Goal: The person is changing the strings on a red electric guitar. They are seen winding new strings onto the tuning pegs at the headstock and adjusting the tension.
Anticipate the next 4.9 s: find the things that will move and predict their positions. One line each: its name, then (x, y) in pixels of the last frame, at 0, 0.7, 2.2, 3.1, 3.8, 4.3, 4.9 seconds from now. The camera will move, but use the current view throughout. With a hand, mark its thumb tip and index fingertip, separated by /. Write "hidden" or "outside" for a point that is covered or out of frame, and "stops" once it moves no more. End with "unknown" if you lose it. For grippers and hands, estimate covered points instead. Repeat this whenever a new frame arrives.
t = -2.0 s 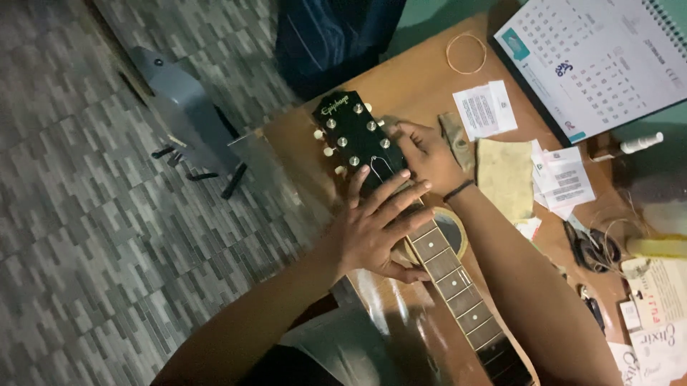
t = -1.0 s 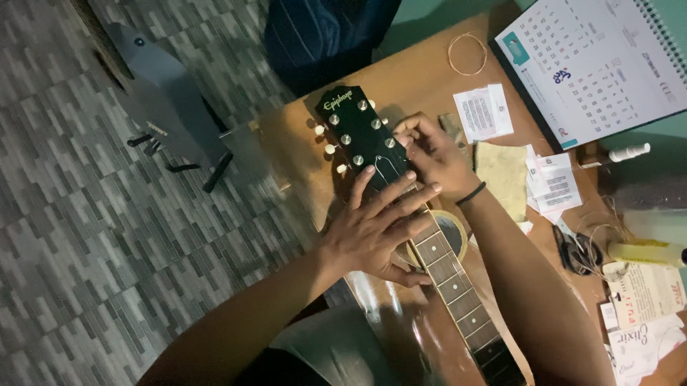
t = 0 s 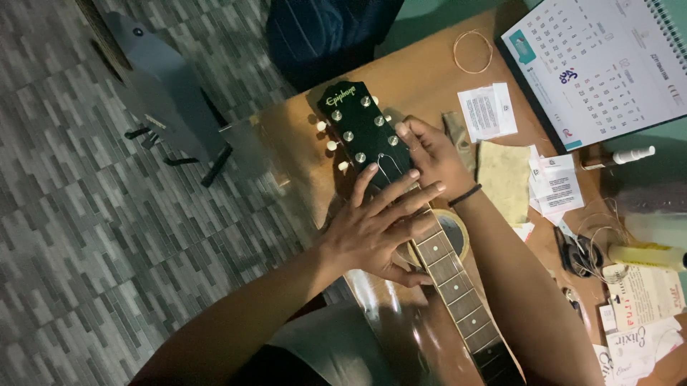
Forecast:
thin metal guitar string: (452, 247) (454, 249) (453, 246) (446, 238) (430, 222) (442, 235) (449, 228)
left hand: (437, 281)/(439, 213) (437, 281)/(444, 211) (440, 282)/(437, 211) (436, 274)/(427, 218) (415, 265)/(407, 218) (426, 285)/(444, 215) (430, 275)/(444, 210)
right hand: (395, 125)/(393, 145) (397, 146)/(389, 129) (400, 129)/(391, 145) (403, 143)/(415, 146) (398, 145)/(403, 163) (400, 146)/(404, 150) (409, 142)/(402, 126)

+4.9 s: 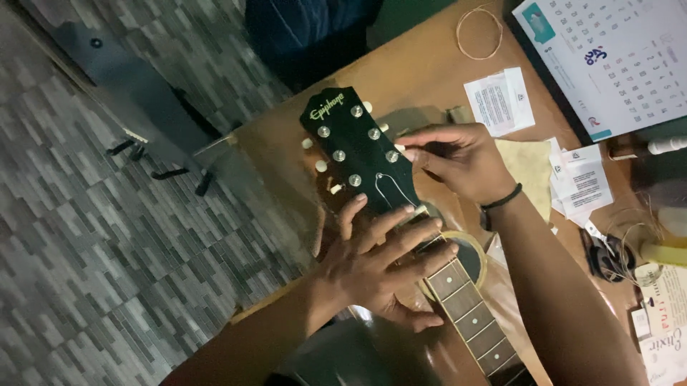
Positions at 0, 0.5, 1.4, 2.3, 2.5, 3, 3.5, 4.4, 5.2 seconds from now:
thin metal guitar string: (460, 266) (463, 267) (468, 274) (465, 275) (465, 277) (470, 285) (476, 294) stops
left hand: (441, 325)/(453, 243) (442, 326)/(453, 249) (444, 330)/(456, 255) (438, 332)/(455, 254) (440, 332)/(455, 254) (442, 339)/(458, 262) (442, 356)/(463, 285) (438, 355)/(458, 257) (433, 366)/(460, 288)
right hand: (406, 157)/(398, 139) (399, 136)/(396, 150) (400, 137)/(413, 162) (411, 159)/(394, 142) (401, 138)/(404, 155) (401, 140)/(391, 161) (401, 138)/(392, 162) (399, 137)/(386, 158) (400, 142)/(395, 162)

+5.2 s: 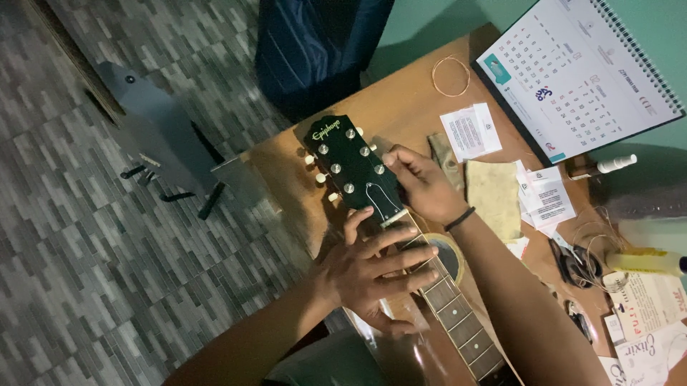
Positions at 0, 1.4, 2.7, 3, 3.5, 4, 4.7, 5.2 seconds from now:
left hand: (415, 339)/(436, 272) (411, 337)/(435, 261) (411, 332)/(432, 256) stops
right hand: (387, 158)/(383, 174) (390, 164)/(383, 170) (395, 171)/(380, 156) (387, 162)/(383, 175) (389, 165)/(380, 164) (392, 175)/(381, 164) (387, 163)/(380, 162) (390, 159)/(382, 168)

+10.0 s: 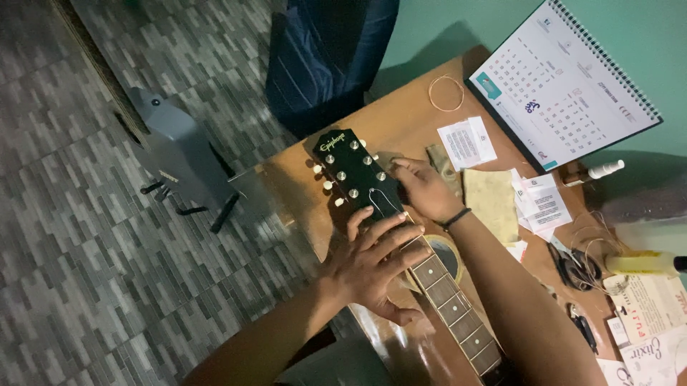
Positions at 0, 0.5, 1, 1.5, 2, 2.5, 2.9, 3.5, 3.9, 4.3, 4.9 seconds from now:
thin metal guitar string: (447, 272) (446, 273) (449, 272) (450, 272) (449, 271) (450, 275) (450, 275) (448, 275) (447, 274) (447, 275) (408, 221)
left hand: (417, 322)/(428, 249) (417, 326)/(431, 266) (429, 298)/(426, 235) (434, 264)/(416, 190) (419, 266)/(404, 196) (384, 167)/(377, 166) (396, 162)/(384, 170) (363, 212)/(358, 203) (402, 202)/(402, 194) (406, 188)/(400, 197) (397, 211)/(388, 196)
right hand: (391, 162)/(395, 185) (388, 162)/(386, 185) (387, 163)/(383, 183) (393, 167)/(387, 179) (394, 185)/(387, 167) (393, 171)/(387, 169) (408, 186)/(406, 192) (394, 174)/(387, 171) (385, 167)/(389, 175) (412, 192)/(403, 199) (423, 241)/(412, 224)

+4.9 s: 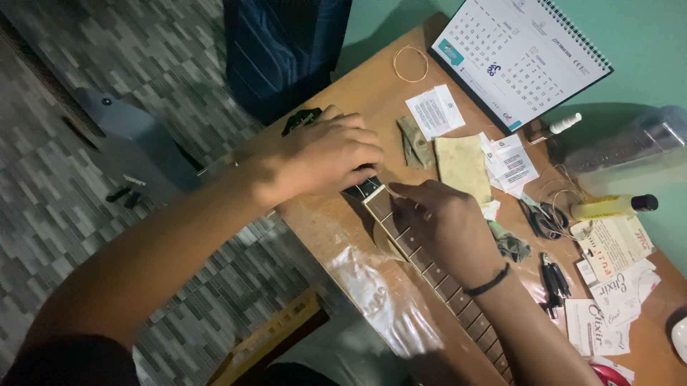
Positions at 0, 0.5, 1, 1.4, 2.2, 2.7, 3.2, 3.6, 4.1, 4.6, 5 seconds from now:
thin metal guitar string: (388, 190) (386, 193) (427, 235) (424, 228) (426, 232) (429, 232) (426, 233) (427, 233) (427, 233) (429, 234) (430, 239)
left hand: (376, 181)/(366, 168) (382, 215)/(379, 184) (400, 240)/(390, 182) (401, 243)/(392, 179) (402, 247)/(393, 182) (403, 251)/(390, 184) (401, 254)/(393, 181) (401, 252)/(392, 182) (401, 249)/(395, 179) (403, 257)/(396, 182) (403, 259)/(394, 185)
right hand: (404, 207)/(392, 192) (399, 223)/(394, 206) (399, 161)/(389, 151) (363, 141)/(361, 139) (365, 148)/(358, 140) (364, 146)/(356, 142) (366, 146)/(358, 142) (367, 144)/(359, 145) (368, 145)/(364, 149) (364, 141)/(363, 148) (363, 148)/(361, 151)

